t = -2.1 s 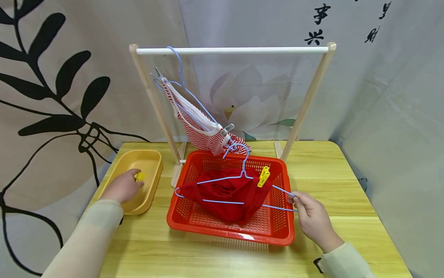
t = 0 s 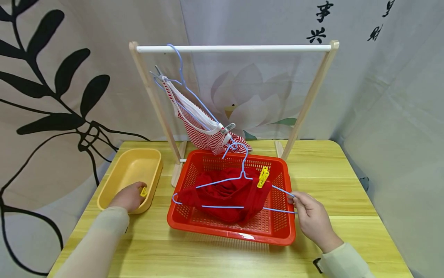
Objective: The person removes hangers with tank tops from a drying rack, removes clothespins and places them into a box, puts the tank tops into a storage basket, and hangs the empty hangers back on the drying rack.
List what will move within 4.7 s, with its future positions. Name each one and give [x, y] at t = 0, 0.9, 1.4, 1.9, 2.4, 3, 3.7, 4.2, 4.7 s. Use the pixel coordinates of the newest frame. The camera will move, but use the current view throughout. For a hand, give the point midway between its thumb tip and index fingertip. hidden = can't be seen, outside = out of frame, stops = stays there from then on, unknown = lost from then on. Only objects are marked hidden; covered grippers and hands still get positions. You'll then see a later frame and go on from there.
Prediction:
blue wire hanger: [242, 178] [242, 178] [242, 178] [244, 174] [244, 173] [241, 174] [239, 173] [236, 172] [234, 171]
red tank top: [228, 196] [227, 197] [227, 197] [229, 195] [229, 195] [229, 195] [232, 198] [239, 208] [241, 208]
left hand: [141, 191] [142, 190] [145, 181] [152, 170] [169, 170] [190, 176] [224, 183] [252, 177] [258, 174]

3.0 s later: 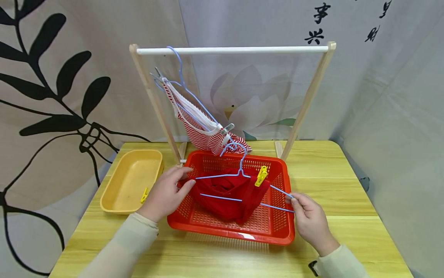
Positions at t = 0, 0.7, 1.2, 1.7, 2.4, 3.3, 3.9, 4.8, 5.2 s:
yellow clothespin: [262, 176] [259, 175] [257, 174] [255, 175] [253, 176] [249, 174] [229, 175] [164, 170] [141, 177]
red tank top: [228, 195] [232, 197] [239, 208] [241, 208] [242, 206] [240, 204] [231, 198] [222, 195] [222, 196]
left hand: [190, 176] [223, 183] [251, 177] [257, 174] [254, 179] [251, 175] [231, 176] [167, 169] [144, 174]

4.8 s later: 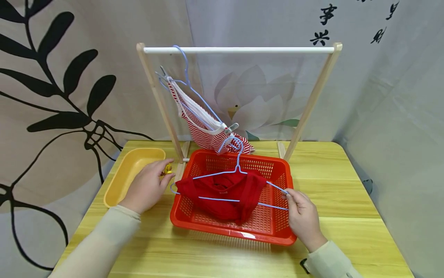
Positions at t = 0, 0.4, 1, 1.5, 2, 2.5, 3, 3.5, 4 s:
yellow clothespin: [168, 168] [145, 175] [135, 187] [136, 189] [139, 189] [140, 190] [141, 190] hidden hidden
left hand: [171, 167] [148, 172] [138, 184] [138, 186] [139, 188] [140, 189] [140, 186] [148, 177] [167, 171]

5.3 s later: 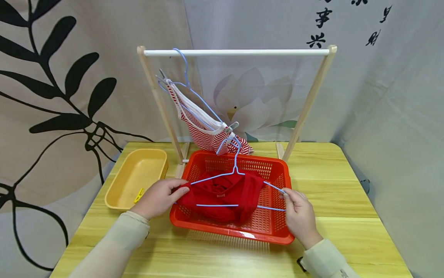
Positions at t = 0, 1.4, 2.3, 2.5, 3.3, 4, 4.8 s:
blue wire hanger: [235, 173] [237, 172] [243, 172] [245, 172] [253, 171] [254, 171] [258, 171]
left hand: [187, 189] [186, 182] [183, 181] [182, 180] [180, 177] [188, 178] [185, 177]
right hand: [278, 191] [279, 192] [284, 194] [287, 194] [294, 194] [293, 195] [298, 194]

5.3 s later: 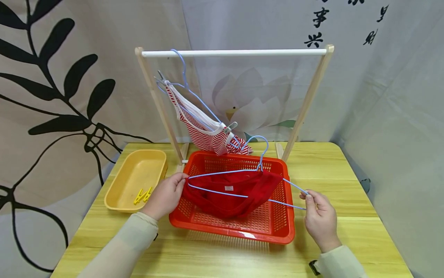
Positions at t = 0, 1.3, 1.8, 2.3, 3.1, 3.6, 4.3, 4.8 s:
blue wire hanger: [259, 170] [261, 169] [257, 170] [247, 173] [237, 175] [237, 174] [238, 178] [240, 181]
left hand: [184, 180] [184, 178] [186, 176] [190, 183] [193, 190] stops
right hand: [300, 193] [300, 194] [297, 194] [290, 192] [281, 190] [281, 185] [258, 182] [253, 184]

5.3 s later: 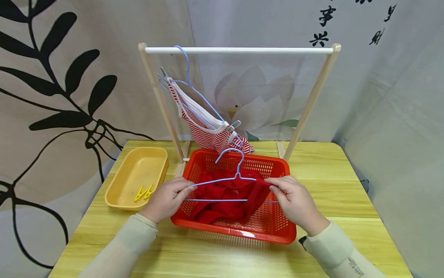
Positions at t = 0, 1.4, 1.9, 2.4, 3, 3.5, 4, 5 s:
blue wire hanger: [237, 178] [223, 171] [220, 170] [218, 170] [216, 169] stops
left hand: [192, 190] [178, 185] [175, 185] [171, 186] stops
right hand: [263, 184] [277, 185] [277, 186] [276, 187] [276, 187] [279, 186] stops

